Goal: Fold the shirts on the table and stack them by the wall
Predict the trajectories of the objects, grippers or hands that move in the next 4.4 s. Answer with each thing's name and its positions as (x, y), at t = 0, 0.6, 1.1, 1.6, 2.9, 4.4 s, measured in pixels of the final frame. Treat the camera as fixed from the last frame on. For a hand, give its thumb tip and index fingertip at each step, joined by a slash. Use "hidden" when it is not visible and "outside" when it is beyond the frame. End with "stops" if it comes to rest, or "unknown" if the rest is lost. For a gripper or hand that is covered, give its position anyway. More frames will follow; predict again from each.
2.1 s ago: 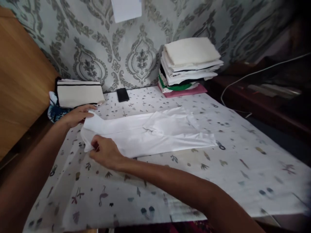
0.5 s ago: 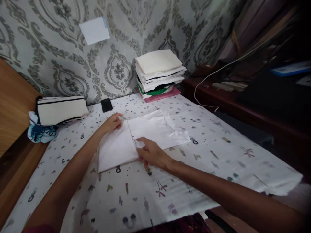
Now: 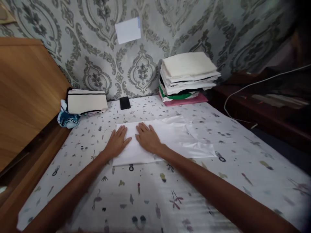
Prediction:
left hand: (130, 138)/(128, 129) (121, 125)/(121, 126) (122, 124)/(122, 124) (119, 127)/(119, 126) (100, 185)/(110, 174) (111, 162)/(111, 159)
right hand: (137, 134)/(136, 127) (136, 134)/(136, 127) (136, 135)/(136, 127) (136, 136)/(135, 128) (114, 136)/(116, 129) (120, 163)/(118, 165)

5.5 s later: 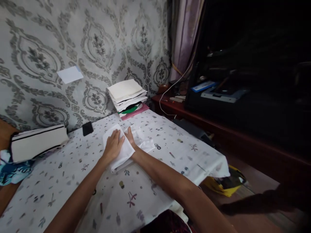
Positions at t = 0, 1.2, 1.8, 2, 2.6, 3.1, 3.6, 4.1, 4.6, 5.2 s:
white shirt: (125, 146) (133, 141) (134, 140) (134, 140) (132, 146) (132, 145) (135, 141) (135, 143) (134, 143) (134, 146)
left hand: (122, 135)/(121, 130) (143, 135)/(142, 132) (131, 160)/(136, 163) (129, 152)/(131, 153) (116, 130)/(114, 134) (114, 141)/(114, 143) (124, 161)/(119, 165) (116, 175)/(116, 177) (120, 166)/(120, 171) (122, 135)/(119, 131)
right hand: (129, 123)/(114, 128) (138, 121)/(136, 122) (143, 128)/(139, 122) (141, 130)/(136, 125) (125, 135)/(126, 131) (125, 136)/(126, 132) (112, 142)/(111, 139) (113, 142)/(112, 138) (112, 139)/(112, 135) (127, 133)/(127, 130)

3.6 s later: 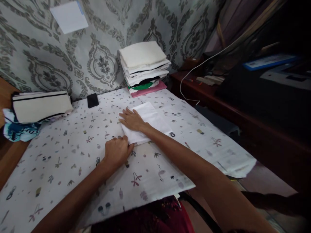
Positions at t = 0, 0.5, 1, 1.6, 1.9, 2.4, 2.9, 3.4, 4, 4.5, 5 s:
white shirt: (145, 123) (145, 125) (145, 125) (142, 128) (142, 127) (142, 126) (141, 128) (123, 135) (140, 78) (143, 52) (144, 52)
left hand: (132, 142)/(125, 145) (121, 154)/(121, 156) (127, 148)/(126, 152) (131, 114)/(127, 109) (126, 117)/(119, 111) (134, 129)/(130, 126) (126, 134)/(128, 126) (104, 134)/(105, 134) (124, 79)/(119, 72) (131, 56)/(127, 50) unknown
right hand: (120, 120)/(119, 116) (120, 120)/(119, 116) (120, 116)/(119, 112) (138, 113)/(137, 109) (138, 113)/(137, 109) (118, 116)/(119, 116) (121, 112)/(123, 112) (127, 118)/(129, 117) (152, 64)/(149, 67) (157, 47)/(154, 47) (158, 41)/(157, 38)

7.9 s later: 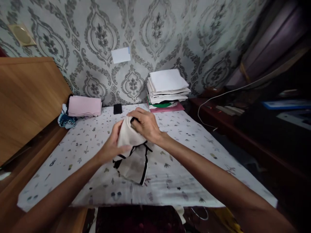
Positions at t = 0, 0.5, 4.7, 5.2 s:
cream sleeveless top with black stripes: (132, 148) (138, 127) (124, 154) (123, 156)
left hand: (131, 143)/(129, 123) (89, 137)/(90, 131) unknown
right hand: (134, 119)/(124, 115) (199, 39)/(188, 59) (179, 165)/(183, 169) (131, 179)/(137, 185)

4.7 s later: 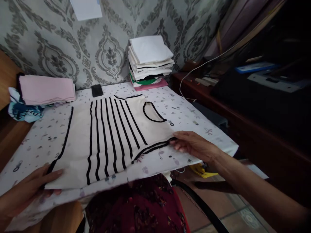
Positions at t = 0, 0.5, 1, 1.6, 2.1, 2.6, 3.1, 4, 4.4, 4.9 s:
cream sleeveless top with black stripes: (112, 137) (111, 139) (110, 140) (112, 133) (117, 128) (121, 128) (121, 133) (117, 133) (116, 135) (117, 142)
right hand: (170, 136)/(174, 138) (125, 160)/(132, 164) (151, 156)/(155, 160) (177, 134)/(182, 138) (158, 108)/(154, 109) (152, 99)/(148, 97) (139, 101)/(138, 97) (115, 93)/(115, 92) (111, 108)/(110, 103) (122, 103)/(120, 99)

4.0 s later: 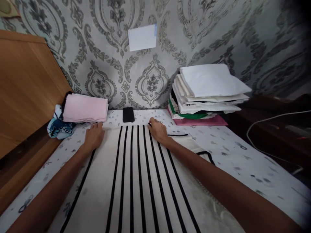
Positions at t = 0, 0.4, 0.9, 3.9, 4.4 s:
cream sleeveless top with black stripes: (142, 181) (141, 186) (141, 200) (141, 229) (143, 214)
left hand: (104, 131)/(104, 127) (119, 145)/(117, 135) (111, 146)/(110, 137) outside (112, 189)/(116, 180)
right hand: (150, 125)/(149, 123) (143, 145)/(141, 136) (158, 143)/(155, 134) outside (192, 186)/(185, 183)

